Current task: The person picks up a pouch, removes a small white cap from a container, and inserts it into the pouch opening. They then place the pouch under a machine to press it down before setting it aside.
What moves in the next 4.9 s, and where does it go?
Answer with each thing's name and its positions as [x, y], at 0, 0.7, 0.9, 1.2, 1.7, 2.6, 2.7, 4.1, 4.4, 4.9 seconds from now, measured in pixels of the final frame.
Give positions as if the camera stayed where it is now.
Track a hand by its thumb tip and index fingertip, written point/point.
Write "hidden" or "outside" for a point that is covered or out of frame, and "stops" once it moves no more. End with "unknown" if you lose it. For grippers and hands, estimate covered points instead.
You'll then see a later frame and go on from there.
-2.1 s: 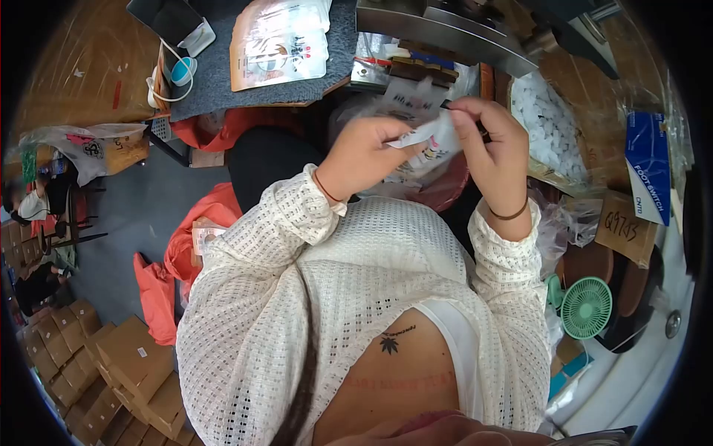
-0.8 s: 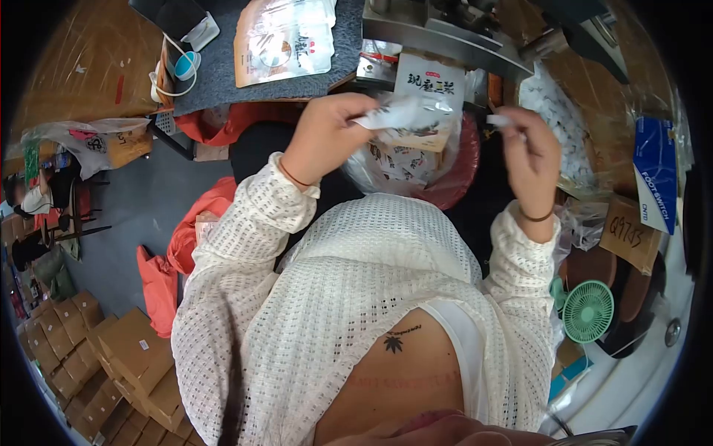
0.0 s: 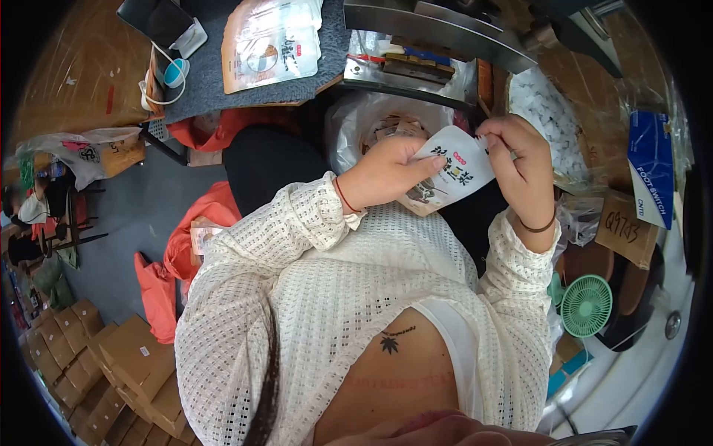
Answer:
printed white pouch: [446, 169] [415, 112] [415, 112] [415, 112] hidden hidden hidden hidden hidden hidden
printed white pouch: [271, 58] [271, 58] [283, 65] [373, 108] [425, 175] [415, 110] [411, 106] hidden hidden hidden
printed white pouch: hidden hidden hidden [267, 55] [267, 55] [267, 55] [267, 55] [407, 111] [403, 99] [403, 99]
printed white pouch: hidden hidden hidden hidden hidden hidden hidden [269, 53] [272, 49] [394, 122]
small white spout cap: hidden hidden hidden [494, 126] [456, 132] hidden hidden hidden hidden hidden
small white spout cap: hidden hidden hidden hidden hidden hidden hidden [489, 130] [500, 133] [443, 113]
left hand: [446, 167]/[450, 166] [380, 82]/[366, 62] [304, 94]/[297, 60] [351, 124]/[353, 113] [425, 170]/[429, 171] [416, 102]/[424, 94] [379, 82]/[364, 53] [420, 97]/[428, 94] [299, 54]/[273, 25] [381, 135]/[383, 126]
right hand: [493, 141]/[483, 129] [531, 114]/[532, 102] [547, 110]/[548, 102] [498, 124]/[495, 114] [466, 135]/[459, 124] [539, 107]/[544, 97] [542, 114]/[547, 101] [486, 133]/[484, 114] [495, 138]/[490, 125] [453, 119]/[448, 107]

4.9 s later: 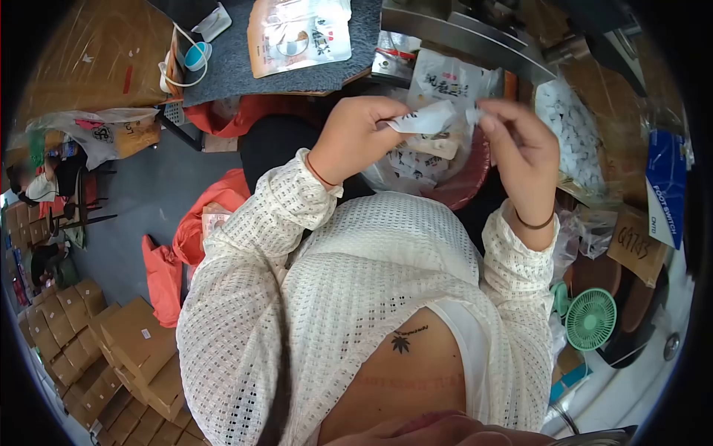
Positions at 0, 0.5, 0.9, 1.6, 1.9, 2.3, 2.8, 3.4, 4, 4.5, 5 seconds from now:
printed white pouch: [423, 119] [452, 164] [440, 107] [445, 92] hidden hidden hidden hidden hidden hidden hidden
printed white pouch: [301, 45] [301, 45] [301, 45] [422, 132] [457, 180] [440, 109] [440, 103] hidden hidden hidden hidden
printed white pouch: hidden hidden hidden [306, 48] [306, 48] [306, 48] [360, 69] [459, 173] [441, 108] [441, 108] hidden
printed white pouch: hidden hidden hidden hidden hidden hidden hidden hidden hidden [375, 94] [460, 152]
small white spout cap: hidden hidden [521, 156] [481, 126] [500, 134] hidden hidden hidden hidden hidden hidden
small white spout cap: hidden hidden hidden hidden hidden hidden [568, 116] [501, 134] hidden hidden hidden
left hand: [409, 131]/[411, 122] [452, 169]/[459, 161] [434, 88]/[433, 76] [411, 145]/[411, 133] [464, 181]/[468, 180] [450, 99]/[452, 89] [345, 81]/[354, 76] [458, 175]/[462, 173] [380, 49]/[356, 22] [370, 105]/[370, 102] [451, 160]/[443, 153]
right hand: [484, 122]/[479, 109] [545, 124]/[541, 108] [505, 158]/[508, 138] [478, 128]/[483, 118] [508, 130]/[503, 118] [547, 129]/[550, 114] [569, 119]/[573, 106] [507, 130]/[501, 117] [554, 132]/[558, 125] [559, 133]/[562, 122] [557, 133]/[555, 117]

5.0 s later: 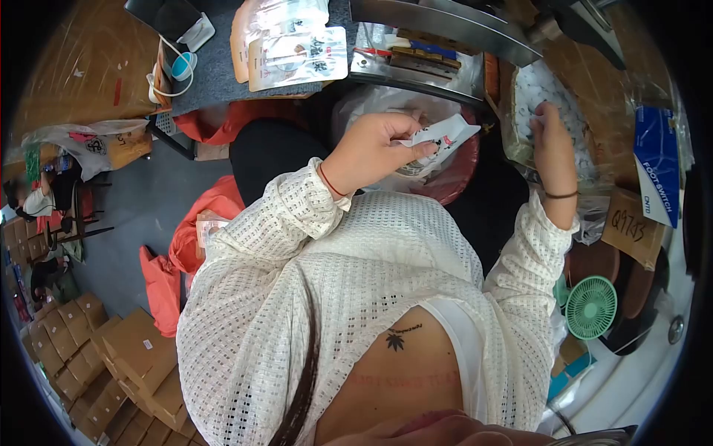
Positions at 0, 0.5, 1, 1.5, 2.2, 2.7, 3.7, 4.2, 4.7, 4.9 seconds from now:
printed white pouch: [437, 143] [440, 154] [442, 151] [447, 171] [453, 180] [451, 178] [420, 93] hidden hidden hidden
printed white pouch: [297, 59] [297, 59] [297, 59] [297, 59] [297, 59] [297, 59] [387, 111] [440, 172] [441, 165] [420, 104]
small white spout cap: hidden hidden [519, 125] [483, 137] [493, 144] [485, 130] hidden hidden hidden hidden
small white spout cap: hidden hidden hidden hidden hidden hidden [442, 124] [478, 127] [473, 113] hidden
left hand: [430, 152]/[424, 146] [432, 164]/[426, 157] [433, 161]/[429, 153] [446, 165]/[451, 167] [454, 178]/[455, 176] [452, 183]/[458, 177] [375, 125]/[375, 115] [447, 164]/[449, 169] [443, 168]/[452, 163] [425, 99]/[432, 96]
right hand: [540, 120]/[537, 104] [541, 107]/[544, 98] [522, 122]/[518, 116] [492, 132]/[488, 127] [500, 141]/[500, 136] [510, 134]/[508, 120] [454, 127]/[450, 112] [488, 124]/[480, 113] [519, 127]/[512, 103] [510, 135]/[508, 111]

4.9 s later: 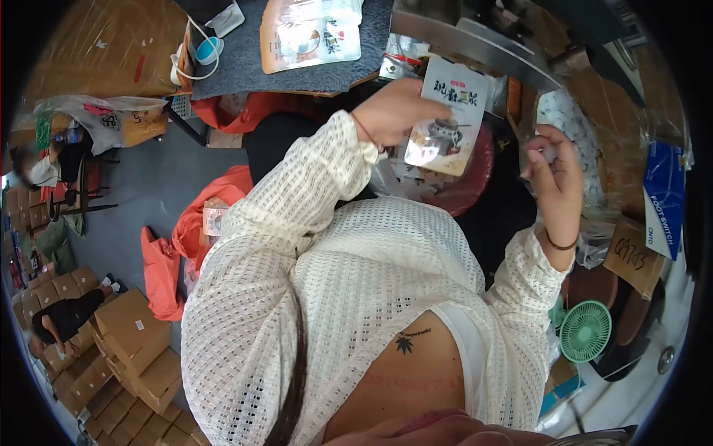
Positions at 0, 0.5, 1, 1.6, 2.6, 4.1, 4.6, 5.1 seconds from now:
printed white pouch: [311, 43] [345, 81] [456, 165] [444, 114] hidden hidden hidden hidden
printed white pouch: hidden hidden [308, 42] [308, 42] [456, 184] hidden hidden hidden
printed white pouch: hidden hidden hidden hidden [310, 43] [464, 184] [442, 117] [442, 117]
printed white pouch: hidden hidden hidden hidden hidden [309, 40] [309, 40] [367, 95]
small white spout cap: [534, 146] [522, 142] [493, 125] hidden hidden hidden hidden hidden
small white spout cap: hidden hidden hidden [512, 153] [498, 144] hidden hidden hidden
left hand: [452, 112]/[458, 110] [355, 100]/[355, 70] [461, 158]/[463, 160] [442, 100]/[441, 85] [459, 181]/[463, 178] [462, 189]/[466, 182] [393, 62]/[377, 44] [366, 102]/[370, 98]
right hand: [529, 156]/[529, 133] [526, 143]/[527, 123] [496, 127]/[494, 119] [509, 153]/[509, 141] [503, 143]/[496, 137] [511, 147]/[505, 133] [550, 146]/[554, 132] [564, 127]/[570, 123]

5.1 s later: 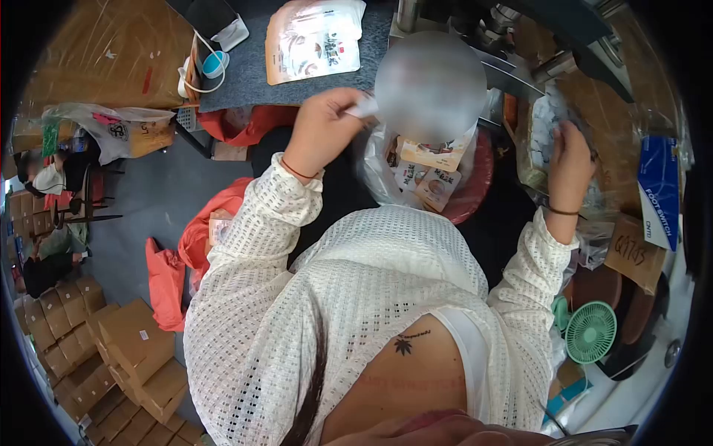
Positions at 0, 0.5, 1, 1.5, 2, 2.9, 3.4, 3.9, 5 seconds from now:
printed white pouch: [368, 107] [455, 164] [440, 143] [441, 125] hidden hidden hidden hidden hidden
printed white pouch: [313, 54] [313, 54] [313, 54] [350, 100] [448, 171] [439, 112] [439, 112] hidden hidden
printed white pouch: hidden hidden hidden hidden [315, 58] [314, 52] [419, 142] [456, 191] [443, 126]
small white spout cap: hidden hidden [538, 149] [514, 149] [480, 134] hidden hidden hidden hidden
small white spout cap: hidden hidden hidden hidden hidden hidden [544, 143] [490, 153] hidden
left hand: [367, 114]/[371, 110] [442, 169]/[440, 169] [446, 132]/[454, 123] [348, 111]/[361, 86] [452, 172]/[449, 170] [347, 74]/[323, 39] [418, 161]/[413, 153] [457, 189]/[459, 189] [353, 64]/[330, 37]
right hand: [559, 129]/[564, 126] [492, 136]/[492, 130] [529, 153]/[533, 132] [514, 158]/[510, 141] [496, 139]/[493, 129] [555, 147]/[554, 134] [542, 140]/[543, 128] [496, 152]/[494, 148] [511, 166]/[520, 148]

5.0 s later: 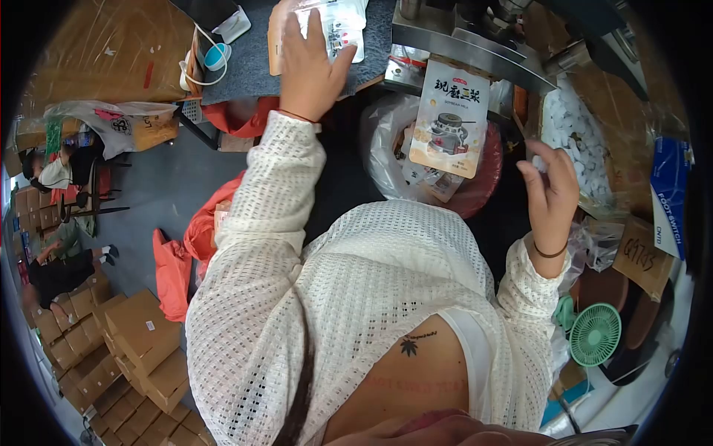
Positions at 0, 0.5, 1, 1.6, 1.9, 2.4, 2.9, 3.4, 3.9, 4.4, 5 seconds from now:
printed white pouch: [316, 42] [439, 136] [467, 188] [450, 117] [450, 117] hidden hidden hidden hidden hidden hidden
printed white pouch: hidden [317, 47] [317, 47] [314, 43] [379, 81] [460, 160] [468, 190] [443, 116] [443, 100] [443, 100] hidden
printed white pouch: hidden hidden hidden hidden [316, 43] [316, 43] [316, 43] [316, 43] [346, 71] [452, 131] [467, 168]
small white spout cap: [539, 163] [487, 141] [507, 140] hidden hidden hidden hidden hidden hidden hidden hidden
small white spout cap: hidden hidden hidden hidden [555, 133] [505, 148] [507, 143] [494, 117] [480, 91] [464, 66] hidden
left hand: [357, 53]/[332, 26] [418, 146]/[422, 140] [465, 195]/[472, 190] [353, 59]/[334, 24] [359, 102]/[366, 86] [451, 176]/[452, 163] [476, 183]/[475, 184] [458, 113]/[464, 109] [358, 102]/[355, 65] [440, 150]/[435, 142] [453, 177]/[449, 171]
right hand: [520, 162]/[531, 144] [490, 145]/[484, 124] [537, 139]/[537, 123] [548, 148]/[551, 133] [554, 137]/[557, 125] [505, 150]/[505, 137] [510, 144]/[509, 136] [556, 125]/[564, 122] [550, 144]/[552, 133] [565, 126]/[568, 117] [550, 122]/[558, 112]

